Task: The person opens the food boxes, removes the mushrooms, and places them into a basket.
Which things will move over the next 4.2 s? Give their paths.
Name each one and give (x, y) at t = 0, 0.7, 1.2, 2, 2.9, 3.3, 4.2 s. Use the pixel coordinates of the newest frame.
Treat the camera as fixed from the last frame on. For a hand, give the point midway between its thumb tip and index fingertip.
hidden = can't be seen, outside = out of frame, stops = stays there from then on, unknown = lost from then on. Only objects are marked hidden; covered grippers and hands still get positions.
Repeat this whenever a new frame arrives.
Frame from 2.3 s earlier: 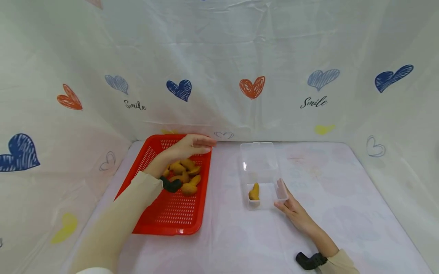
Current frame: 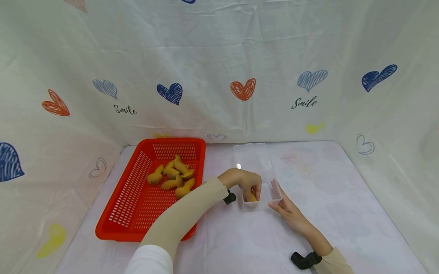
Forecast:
yellow-brown mushroom: (252, 197) (256, 196) (262, 192) (244, 176) (185, 177) (170, 187) (166, 196)
left hand: (252, 205) (260, 201) (264, 193) (245, 176) (183, 175) (166, 186) (164, 197)

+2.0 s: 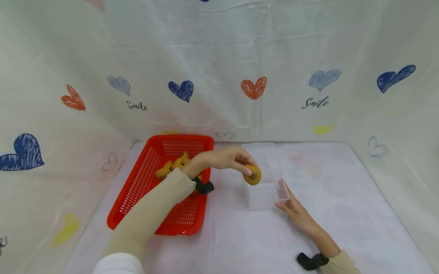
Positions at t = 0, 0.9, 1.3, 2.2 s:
yellow-brown mushroom: (252, 175) (194, 174) (178, 183) (174, 191)
left hand: (253, 174) (191, 171) (174, 182) (172, 192)

